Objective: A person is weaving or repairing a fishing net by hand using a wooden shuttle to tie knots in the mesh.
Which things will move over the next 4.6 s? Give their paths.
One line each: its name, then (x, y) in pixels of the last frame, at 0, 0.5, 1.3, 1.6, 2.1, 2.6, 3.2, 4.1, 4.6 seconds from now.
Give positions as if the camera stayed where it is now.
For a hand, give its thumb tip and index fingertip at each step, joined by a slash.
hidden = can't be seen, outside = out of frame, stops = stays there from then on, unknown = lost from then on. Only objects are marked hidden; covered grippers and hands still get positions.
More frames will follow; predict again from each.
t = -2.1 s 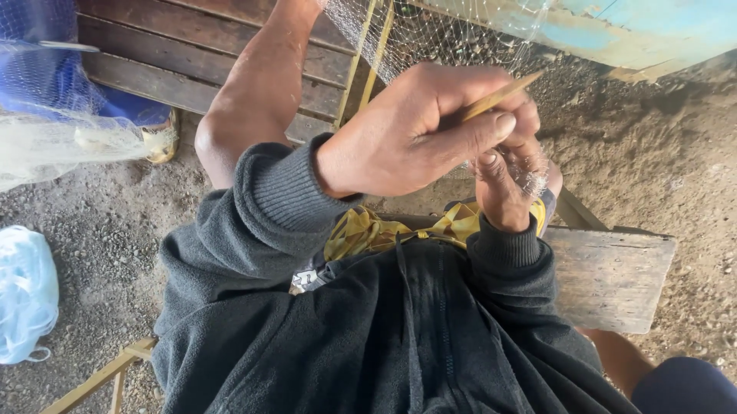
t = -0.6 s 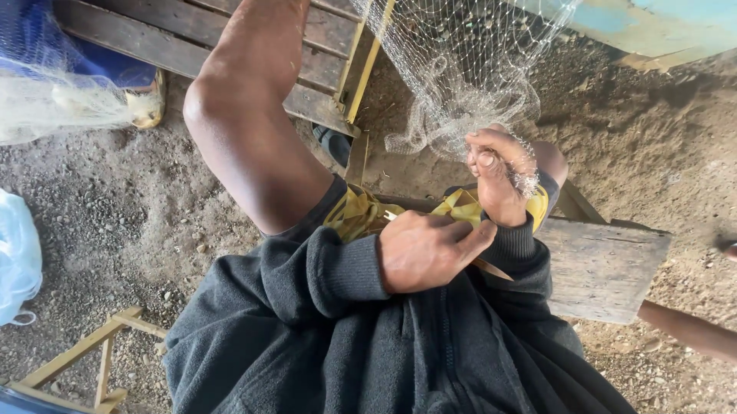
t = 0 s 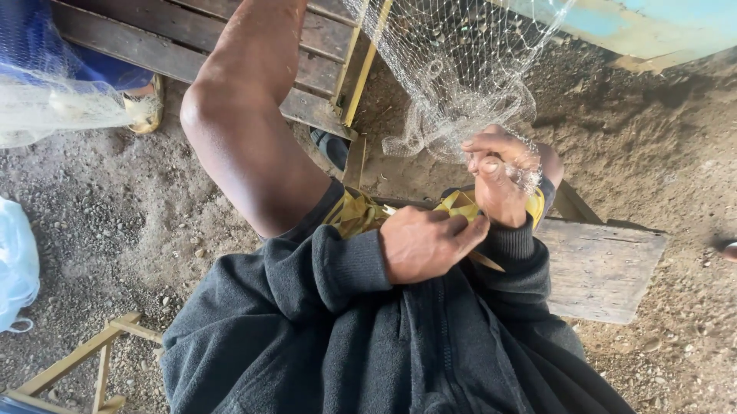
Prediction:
wooden netting shuttle: (444, 239) (437, 235) (460, 235) (443, 152) (437, 145) (496, 202) (407, 179) (430, 265) (433, 267)
clear fishing net: (464, 92) (467, 92) (473, 95) (474, 94) (478, 94) (478, 97) stops
left hand: (465, 234)/(482, 222) (461, 235)/(472, 225) (502, 253)/(517, 212) (451, 159)/(467, 142) (456, 147)/(482, 139) (488, 225)/(509, 218) (427, 178)/(434, 152) (460, 259)/(485, 242) (463, 263)/(489, 242)
right hand: (485, 161)/(465, 147) (479, 145)/(477, 145) (522, 155)/(505, 139) (529, 148)/(504, 130) (525, 149)/(498, 133) (489, 151)/(473, 140) (482, 154)/(478, 142) (479, 157)/(475, 151) (472, 158)/(473, 153)

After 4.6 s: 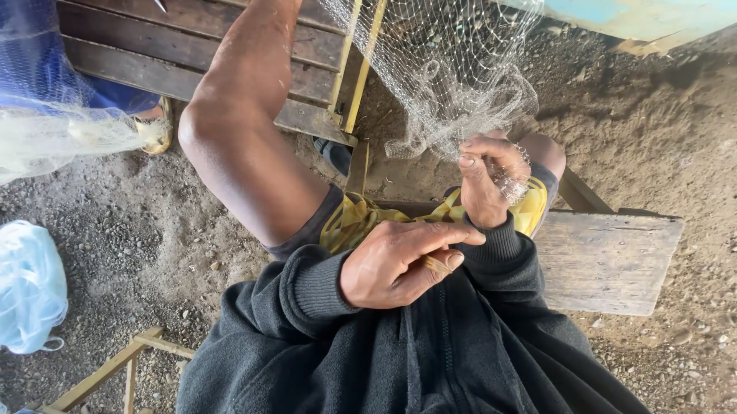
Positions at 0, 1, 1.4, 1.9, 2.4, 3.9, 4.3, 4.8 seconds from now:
wooden netting shuttle: (426, 261) (447, 233) (413, 160) (446, 150) (446, 204) (321, 213) (291, 186) (302, 162)
left hand: (456, 255)/(481, 232) (488, 248)/(502, 201) (431, 159)/(444, 150) (470, 162)/(485, 136) (450, 243)/(466, 230) (366, 189)/(383, 156) (245, 156)/(224, 156) (296, 137)/(325, 126)
right hand: (464, 150)/(465, 146) (499, 146)/(480, 135) (511, 148)/(487, 137) (501, 145)/(477, 136) (480, 155)/(457, 145) (474, 145)/(470, 154) (490, 133)/(489, 136) (497, 126)/(495, 123)

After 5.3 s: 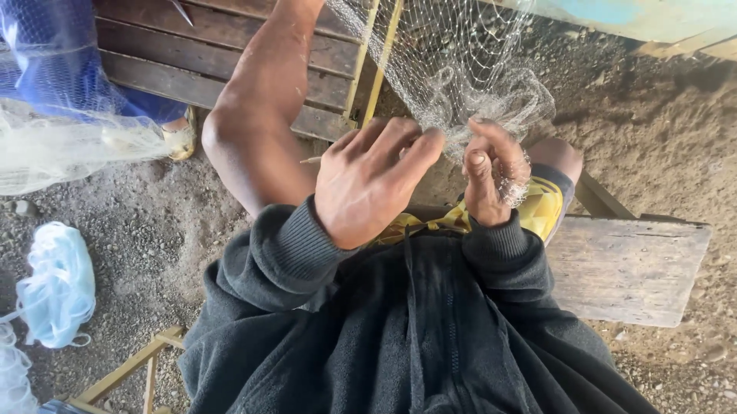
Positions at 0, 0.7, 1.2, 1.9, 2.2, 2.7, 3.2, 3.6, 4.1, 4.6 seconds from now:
wooden netting shuttle: (374, 152) (419, 135) (491, 198) (565, 264) (513, 222) (425, 154) (447, 145) (524, 244) (532, 259) (572, 305)
clear fishing net: (478, 92) (480, 85) (477, 90) (461, 97) (466, 98) (474, 95) (478, 93) (473, 94) (461, 94) (462, 96)
left hand: (420, 143)/(442, 139) (467, 143)/(484, 115) (569, 275)/(569, 271) (594, 291)/(626, 308) (505, 234)/(524, 236) (445, 149)/(464, 135) (480, 156)/(502, 140) (539, 276)/(555, 283) (589, 299)/(601, 314) (588, 332)/(629, 324)
right hand: (478, 154)/(472, 120) (468, 151)/(467, 128) (467, 156)/(467, 125) (515, 147)/(489, 121) (532, 146)/(509, 115) (542, 160)/(507, 124) (522, 147)/(496, 123) (512, 146)/(489, 125) (485, 151)/(479, 135) (464, 146)/(472, 142)

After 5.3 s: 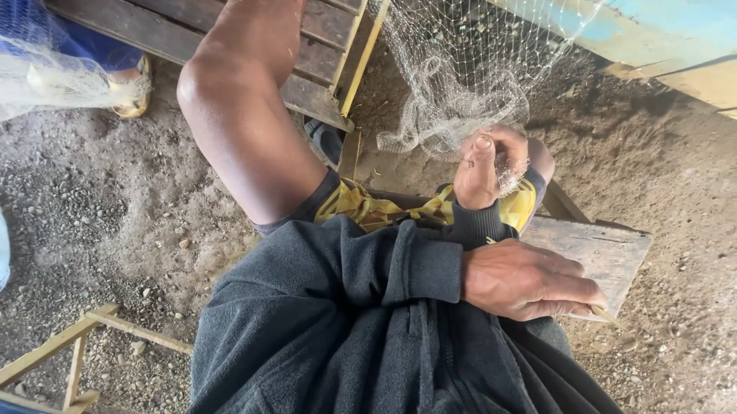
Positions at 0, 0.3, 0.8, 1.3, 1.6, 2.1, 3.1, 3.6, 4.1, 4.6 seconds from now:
wooden netting shuttle: (553, 282) (564, 290) (568, 308) (513, 247) (505, 222) (482, 205) (527, 263) (419, 136) (413, 130) (468, 143)
clear fishing net: (461, 90) (460, 91) (461, 90) (463, 91) (463, 92) (466, 92) (466, 90) (479, 94) (479, 94) (486, 91)
left hand: (580, 312)/(599, 305) (585, 321)/(610, 315) (581, 329)/(621, 336) (539, 262)/(555, 263) (517, 224)/(520, 236) (503, 212)/(513, 223) (550, 282)/(577, 288) (441, 141)/(465, 141) (431, 131)/(458, 126) (481, 156)/(515, 142)
right hand: (487, 136)/(488, 132) (480, 137)/(483, 135) (472, 135)/(477, 135) (475, 134)/(475, 132) (474, 137)/(480, 133) (469, 139)/(472, 137) (482, 138)/(480, 128) (480, 138)/(475, 143) (478, 144)/(472, 148) (466, 145)/(459, 146)

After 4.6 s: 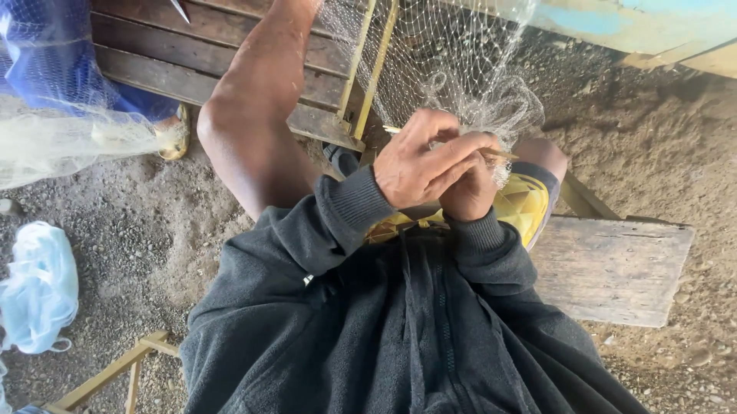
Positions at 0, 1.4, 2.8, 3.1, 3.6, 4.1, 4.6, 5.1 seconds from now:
wooden netting shuttle: (451, 144) (399, 240) (413, 139) (414, 144) (409, 141) (409, 128) (443, 137) (508, 273)
clear fishing net: (472, 94) (459, 107) (470, 98) (470, 100) (475, 99) (478, 99) (483, 99) (474, 99)
left hand: (467, 155)/(495, 137) (418, 235)/(441, 224) (436, 143)/(456, 130) (431, 151)/(444, 138) (435, 146)/(446, 134) (437, 136)/(451, 124) (465, 154)/(480, 131) (524, 288)/(538, 293)
right hand: (460, 148)/(453, 150) (439, 182)/(442, 178) (466, 155)/(480, 148) (478, 152)/(483, 149) (482, 152)/(486, 147) (479, 152)/(482, 146) (468, 150)/(469, 147) (457, 151)/(459, 145)

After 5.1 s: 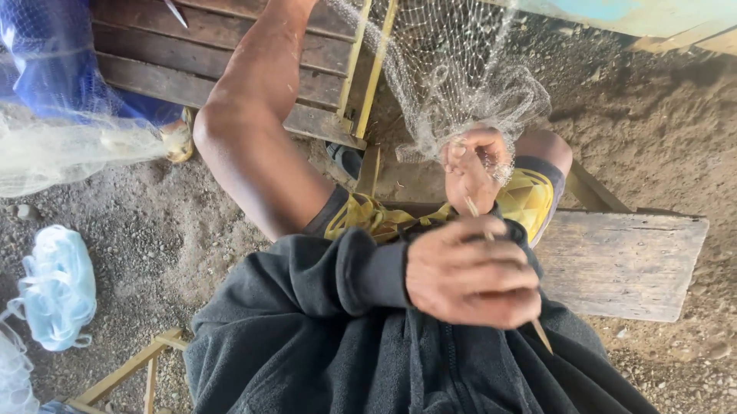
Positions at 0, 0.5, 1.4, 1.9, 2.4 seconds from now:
wooden netting shuttle: (509, 274) (400, 208) (394, 181) (429, 164) (452, 161)
left hand: (525, 289)/(540, 294) (420, 200)/(424, 163) (418, 183)/(430, 152) (426, 162)/(453, 154) (458, 160)/(487, 142)
right hand: (457, 149)/(459, 143) (465, 146)/(471, 148) (484, 161)/(481, 138) (497, 158)/(504, 154) (486, 158)/(497, 157)

